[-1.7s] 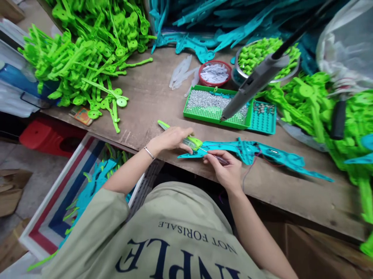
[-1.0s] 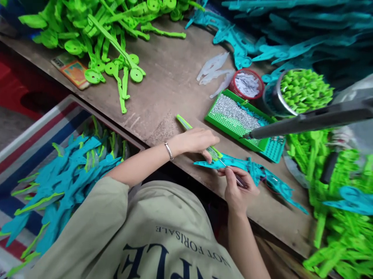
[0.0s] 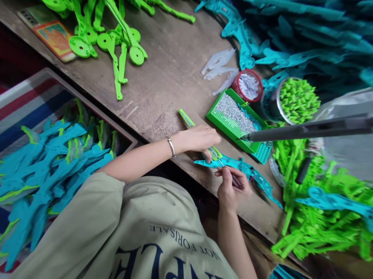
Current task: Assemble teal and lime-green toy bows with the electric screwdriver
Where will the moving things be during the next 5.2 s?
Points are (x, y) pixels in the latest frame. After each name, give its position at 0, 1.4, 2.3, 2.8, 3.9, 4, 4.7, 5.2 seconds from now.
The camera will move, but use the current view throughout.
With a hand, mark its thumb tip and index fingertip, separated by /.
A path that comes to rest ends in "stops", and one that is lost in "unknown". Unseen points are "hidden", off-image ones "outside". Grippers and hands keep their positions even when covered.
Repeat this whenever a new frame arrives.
teal toy bow body with green limb: (245, 169) (242, 167) (238, 167) (239, 166) (234, 166) (234, 166) (206, 165) (204, 166)
grey electric screwdriver: (312, 129) (312, 129) (316, 125) (346, 110) (304, 116) (304, 116) (321, 154) (295, 154)
small thin hand screwdriver: (231, 176) (218, 144) stops
left hand: (210, 154)/(209, 145) (200, 159)/(209, 148) (195, 150)/(211, 146) (194, 155)/(188, 149) (198, 161)/(191, 157) (200, 162)/(192, 157) stops
right hand: (225, 168)/(225, 168) (227, 151)/(219, 148) (260, 135)/(291, 132) (351, 117)/(310, 100) (274, 106)/(274, 108) (273, 105)/(274, 107) (258, 145)/(264, 140) (233, 149)/(240, 147)

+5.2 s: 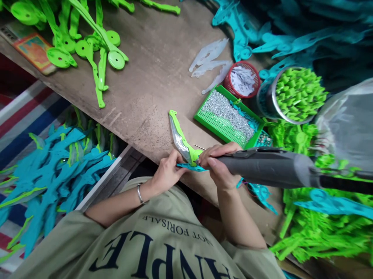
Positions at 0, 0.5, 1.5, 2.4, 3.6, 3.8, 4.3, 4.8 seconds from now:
teal toy bow body with green limb: (195, 167) (197, 167) (227, 177) (224, 170) (226, 167) stops
grey electric screwdriver: (265, 167) (262, 166) (276, 138) (271, 127) (239, 91) (214, 59) (218, 86) (210, 88)
green tray of screws: (228, 118) (228, 118) (228, 118) (228, 118) (239, 126) (235, 116) (234, 122) (233, 121)
left hand: (187, 168)/(179, 164) (188, 170)/(180, 164) (184, 185)/(180, 187) (178, 168)/(170, 169) (243, 116)/(229, 109) (224, 100)/(208, 91) (225, 116)/(214, 105) (219, 116)/(211, 106)
right hand: (208, 159)/(215, 156) (207, 163)/(211, 154) (229, 139)/(254, 122) (241, 153)/(239, 152) (221, 136)/(214, 135) (222, 136)/(214, 135) (203, 115)/(201, 99) (218, 142)/(221, 122)

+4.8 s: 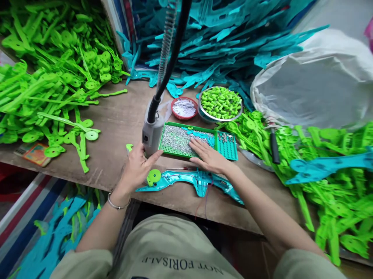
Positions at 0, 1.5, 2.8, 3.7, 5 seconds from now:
grey electric screwdriver: (152, 134) (163, 137) (163, 137) (162, 135) (158, 135)
left hand: (161, 150)/(158, 143) (171, 153)/(167, 145) (171, 154)/(167, 148) (172, 153)/(167, 146) (170, 156)/(163, 150)
right hand: (189, 161)/(185, 144) (193, 167)/(186, 154) (199, 169)/(197, 161) (195, 167)/(192, 154) (184, 155)/(181, 156)

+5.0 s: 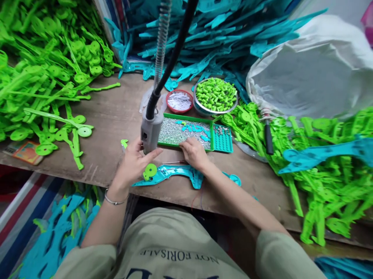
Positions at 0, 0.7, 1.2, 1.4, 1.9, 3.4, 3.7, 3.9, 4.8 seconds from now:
teal toy bow body with green limb: (194, 174) (194, 174) (194, 174) (194, 174) (195, 172) (177, 173) (177, 172) (177, 172) (183, 168)
grey electric screwdriver: (151, 130) (151, 133) (168, 128) (186, 119) (213, 122) stops
small thin hand screwdriver: (178, 162) (178, 162) (178, 162) (178, 162) (178, 162) (169, 157) (170, 156) (167, 135) (176, 135)
lime-green bow limb: hidden hidden hidden hidden hidden (256, 120) (274, 119) (242, 146) (236, 178)
left hand: (164, 150)/(158, 145) (164, 151)/(158, 146) (176, 145)/(169, 141) (187, 137)/(178, 134) (193, 147)/(182, 126) (166, 160)/(167, 162) (169, 159)/(169, 159) (169, 140)/(168, 137) (184, 176)/(182, 157)
right hand: (180, 150)/(177, 151) (179, 142)/(175, 143) (180, 143)/(178, 145) (194, 142)/(192, 136) (241, 193)/(242, 178) (251, 131)/(264, 123) (262, 130)/(262, 126) (245, 155)/(243, 150) (230, 182)/(223, 170)

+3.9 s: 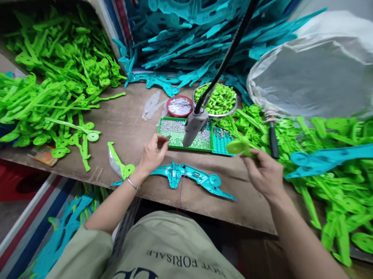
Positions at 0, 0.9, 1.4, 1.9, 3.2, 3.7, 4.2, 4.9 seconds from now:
teal toy bow body with green limb: (175, 174) (181, 170) (175, 172) (175, 173) (166, 171) stops
small thin hand screwdriver: (166, 138) (175, 138) stops
lime-green bow limb: (242, 148) (237, 181) (231, 185) (228, 185) (226, 173) (226, 173) (226, 173) (219, 179)
left hand: (167, 143)/(166, 140) (183, 178)/(181, 159) (175, 178)/(177, 162) (175, 178)/(177, 163) (175, 188)/(176, 190) (218, 197)/(209, 197) (227, 181)/(221, 180) (215, 195)/(215, 182)
right hand: (243, 157)/(242, 152) (230, 185)/(223, 172) (224, 191)/(213, 180) (221, 190)/(214, 185) (207, 195)/(206, 193) (215, 182)/(217, 179) (226, 194)/(219, 188) (222, 174)/(222, 167)

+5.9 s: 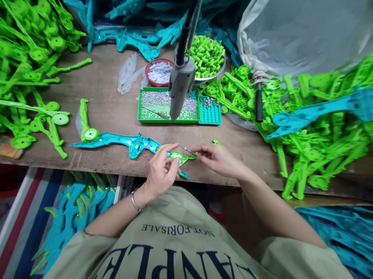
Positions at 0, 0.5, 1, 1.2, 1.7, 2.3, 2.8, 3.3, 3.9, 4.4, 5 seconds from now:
lime-green bow limb: (189, 157) (189, 157) (189, 157) (189, 157) (198, 154) (199, 154) (199, 154) (196, 155) (200, 151) stops
left hand: (179, 158)/(178, 146) (183, 167)/(190, 150) (174, 149)/(171, 138) (170, 155)/(166, 138) (187, 162)/(190, 160) (186, 165)/(195, 159) (185, 165)/(195, 158) (186, 164)/(195, 158) (191, 165)/(193, 162) stops
right hand: (196, 158)/(190, 155) (196, 154)/(191, 153) (199, 157)/(190, 148) (198, 151)/(199, 150) (194, 153)/(194, 151) (194, 153)/(193, 152) (196, 153)/(194, 155) (200, 159)/(196, 158) (205, 154)/(202, 156) (208, 149)/(210, 149) (212, 149)/(209, 149)

